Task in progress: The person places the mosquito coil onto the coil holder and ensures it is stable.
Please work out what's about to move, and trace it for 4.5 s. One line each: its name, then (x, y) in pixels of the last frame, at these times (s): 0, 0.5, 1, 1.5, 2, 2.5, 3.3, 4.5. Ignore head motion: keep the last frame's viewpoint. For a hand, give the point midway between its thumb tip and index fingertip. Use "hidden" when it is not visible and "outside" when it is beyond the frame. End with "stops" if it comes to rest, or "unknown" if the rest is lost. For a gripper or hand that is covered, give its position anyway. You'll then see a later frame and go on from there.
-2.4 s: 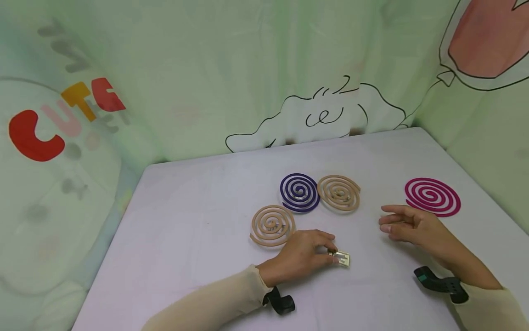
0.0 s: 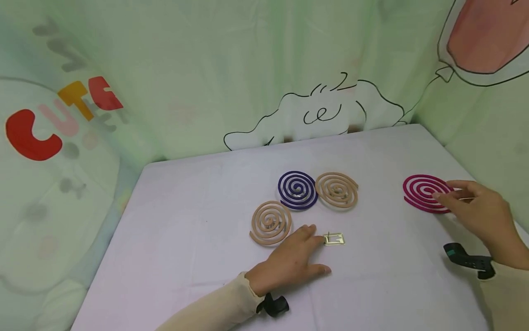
magenta mosquito coil: (429, 193) (429, 193) (426, 193) (417, 198) (406, 204) (393, 216) (366, 227) (349, 235)
left hand: (338, 253) (340, 255) (340, 257) (342, 260) (343, 263) unknown

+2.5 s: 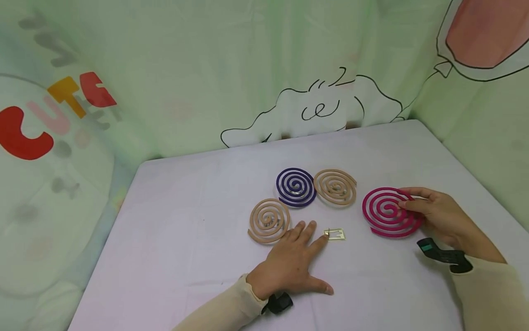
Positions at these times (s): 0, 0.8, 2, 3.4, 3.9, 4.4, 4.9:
magenta mosquito coil: (392, 212) (365, 224) (348, 232) (338, 232) stops
right hand: (408, 196) (377, 206) (357, 213) (345, 213) stops

